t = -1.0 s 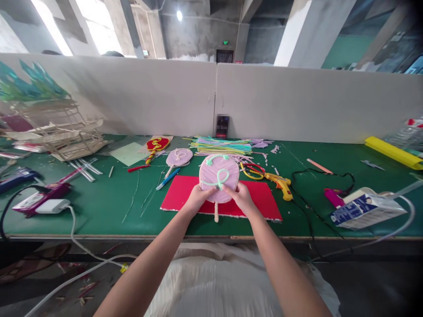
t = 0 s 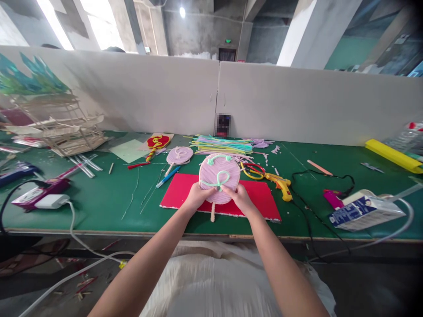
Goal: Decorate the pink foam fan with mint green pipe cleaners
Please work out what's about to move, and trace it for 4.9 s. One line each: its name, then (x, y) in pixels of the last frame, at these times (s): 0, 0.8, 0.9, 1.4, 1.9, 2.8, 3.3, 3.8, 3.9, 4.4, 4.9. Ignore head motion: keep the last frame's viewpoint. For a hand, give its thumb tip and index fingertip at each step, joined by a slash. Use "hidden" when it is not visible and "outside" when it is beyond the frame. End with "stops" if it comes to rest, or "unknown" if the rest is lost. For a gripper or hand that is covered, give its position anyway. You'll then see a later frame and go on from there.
yellow hot glue gun: (280, 183) (280, 183) (280, 183) (280, 181) (280, 172) (249, 177) (247, 176) (247, 176) (246, 176) (248, 178) (265, 177)
right hand: (223, 188)/(221, 186) (225, 184)/(223, 181) (234, 179)/(232, 180) (279, 185)/(288, 187) (276, 179)/(286, 180) (248, 187)/(255, 181) (249, 188)/(254, 181) (250, 187)/(252, 182) (250, 188)/(252, 182) (250, 189)/(253, 184) (262, 184)/(270, 183)

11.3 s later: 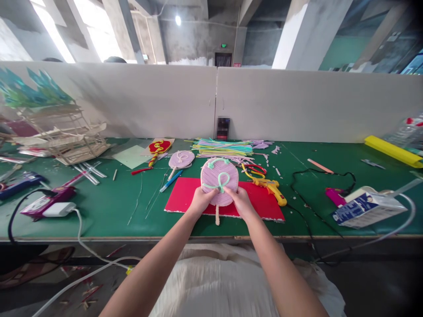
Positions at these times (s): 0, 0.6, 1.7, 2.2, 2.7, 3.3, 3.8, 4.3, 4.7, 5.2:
pink round fan with wooden handle: (219, 181) (219, 181) (220, 181) (219, 181) (221, 182) (221, 182) (218, 184) (217, 183) (220, 187) (221, 190)
left hand: (220, 189)/(218, 187) (221, 190)/(218, 187) (221, 189)/(218, 187) (219, 186)/(217, 186) (211, 183)/(205, 178) (210, 189)/(208, 186) (203, 179)/(201, 180) (206, 176)/(204, 177) (209, 179)/(207, 180) (209, 181)/(208, 181)

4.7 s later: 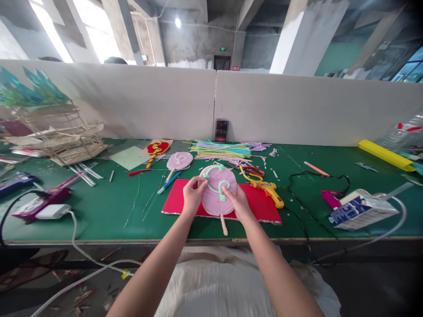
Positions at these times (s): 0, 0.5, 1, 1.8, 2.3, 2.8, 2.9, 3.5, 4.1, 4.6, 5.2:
pink round fan with wooden handle: (218, 189) (219, 192) (222, 194) (223, 190) (220, 192) (219, 193) (219, 193) (219, 195) (221, 196) (220, 201) (220, 203)
left hand: (207, 181)/(206, 182) (208, 183)/(207, 183) (212, 185)/(212, 182) (214, 187)/(212, 184) (209, 183)/(208, 186) (206, 182)/(207, 184) (205, 182)/(206, 184) (209, 185)/(208, 185) (212, 188)/(211, 183) (213, 192)/(212, 187) (212, 194)/(211, 190)
right hand: (224, 188)/(225, 181) (226, 187)/(224, 180) (229, 185)/(229, 182) (232, 184)/(232, 179) (229, 185)/(229, 179) (231, 184)/(229, 178) (232, 184)/(229, 178) (226, 187)/(227, 181) (227, 187)/(229, 180) (264, 184)/(266, 183) (266, 189)/(272, 191)

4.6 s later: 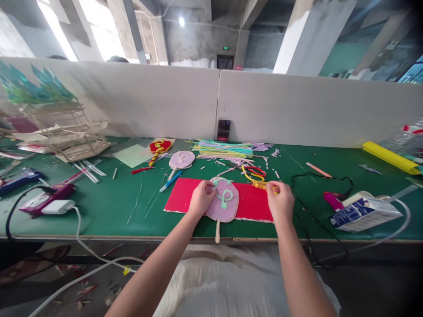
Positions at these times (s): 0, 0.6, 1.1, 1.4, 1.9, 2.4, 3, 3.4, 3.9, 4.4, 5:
yellow hot glue gun: (270, 188) (270, 186) (243, 174) (234, 179) (234, 183) stops
left hand: (214, 191)/(213, 186) (214, 193)/(213, 189) (214, 193)/(212, 190) (211, 194)/(210, 194) stops
right hand: (266, 184)/(268, 183) (268, 190)/(274, 192) (241, 183)/(249, 178) (236, 189)/(241, 182) (238, 192)/(240, 186) (239, 192)/(241, 186) (242, 193)/(240, 186) stops

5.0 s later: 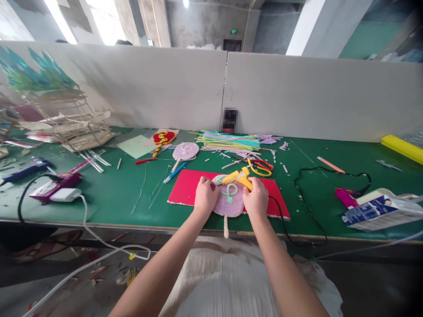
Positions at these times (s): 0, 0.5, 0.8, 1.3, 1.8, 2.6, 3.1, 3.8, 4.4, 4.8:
yellow hot glue gun: (241, 176) (242, 177) (245, 177) (260, 174) (271, 181) (275, 182) stops
right hand: (248, 188)/(246, 181) (249, 188)/(249, 181) (249, 187)/(252, 181) (257, 183)/(265, 180) (262, 181)/(263, 179) (222, 189)/(220, 189) stops

